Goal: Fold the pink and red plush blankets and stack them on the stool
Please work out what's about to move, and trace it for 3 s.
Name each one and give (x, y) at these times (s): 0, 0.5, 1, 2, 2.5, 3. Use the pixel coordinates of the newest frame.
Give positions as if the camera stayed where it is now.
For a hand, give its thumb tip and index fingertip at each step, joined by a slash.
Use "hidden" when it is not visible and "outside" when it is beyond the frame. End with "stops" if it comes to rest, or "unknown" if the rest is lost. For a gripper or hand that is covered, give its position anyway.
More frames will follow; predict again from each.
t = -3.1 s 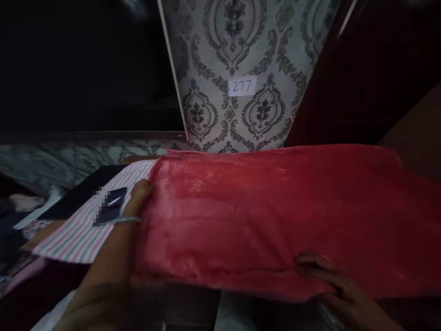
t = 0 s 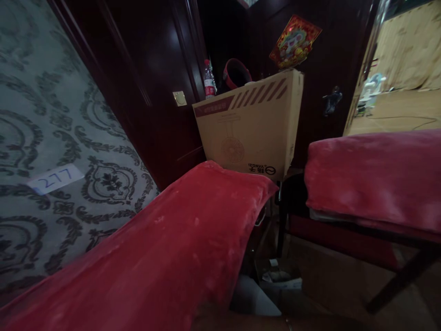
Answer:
red plush blanket: (165, 253) (172, 292) (161, 289) (177, 259) (175, 260) (170, 276)
right hand: outside outside outside (173, 270)/(165, 270) (163, 271)/(162, 271) (159, 273)/(157, 275)

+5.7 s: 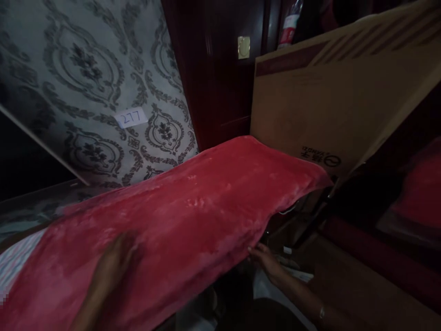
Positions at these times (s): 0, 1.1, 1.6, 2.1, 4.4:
red plush blanket: (183, 225) (209, 186) (208, 187) (211, 186) (214, 184)
left hand: (144, 235)/(140, 225) (218, 188)/(215, 179) (218, 189)/(214, 180) stops
right hand: (246, 248)/(246, 247) (277, 155)/(274, 157) (278, 151)/(280, 153) (278, 148)/(280, 147) (244, 148)/(245, 145)

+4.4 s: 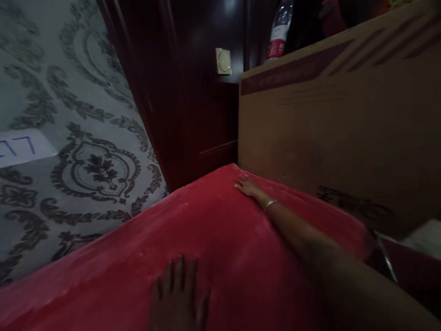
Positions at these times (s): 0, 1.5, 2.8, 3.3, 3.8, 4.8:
red plush blanket: (193, 257) (193, 259) (195, 263) (192, 265) (186, 267) outside
left hand: (197, 290)/(192, 263) (200, 281)/(193, 254) stops
right hand: (235, 185)/(235, 179) (349, 216)/(353, 216) (350, 209)/(348, 203) (350, 191)/(351, 189) (350, 212)/(349, 198) (243, 291)/(234, 269)

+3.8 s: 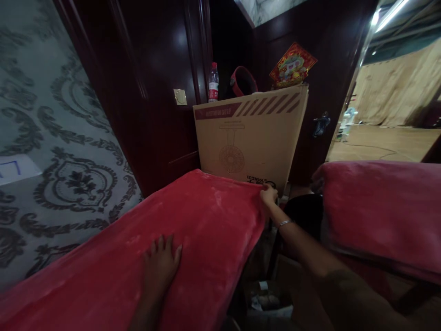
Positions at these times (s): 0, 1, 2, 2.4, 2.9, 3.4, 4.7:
red plush blanket: (165, 250) (159, 304) (136, 320) (142, 317) (141, 321) (140, 317) (132, 321)
left hand: (176, 247)/(170, 236) outside outside outside outside outside outside
right hand: (260, 189)/(260, 182) (205, 248)/(200, 240) (132, 292)/(126, 289) (133, 288)/(126, 289) (115, 303)/(109, 300) (110, 293)/(107, 298) (103, 305)/(101, 312)

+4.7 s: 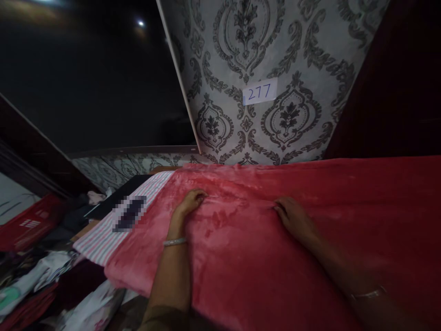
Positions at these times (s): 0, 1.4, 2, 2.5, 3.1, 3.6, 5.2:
red plush blanket: (289, 234) (290, 237) (299, 231) (326, 266) (325, 254) (321, 262) (344, 277)
left hand: (201, 198)/(207, 197) (189, 181)/(190, 185) (198, 186)/(197, 197) (194, 214)/(192, 211) (170, 208)/(169, 200) (150, 207)/(153, 200) (150, 235)/(155, 218)
right hand: (276, 205)/(272, 207) (278, 203)/(273, 205) (277, 210)/(275, 214) (306, 232)/(296, 225) (315, 232)/(304, 217) (303, 223)/(294, 214) (358, 258)/(344, 249)

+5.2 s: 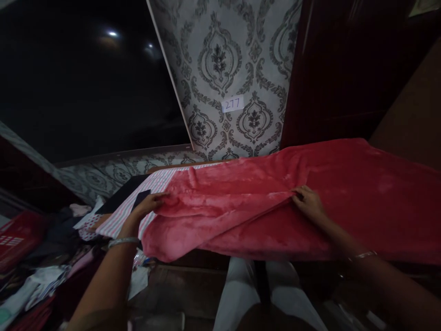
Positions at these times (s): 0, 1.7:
left hand: (169, 204)/(169, 195) (134, 170)/(134, 171)
right hand: (293, 196)/(288, 194) (255, 185)/(254, 172)

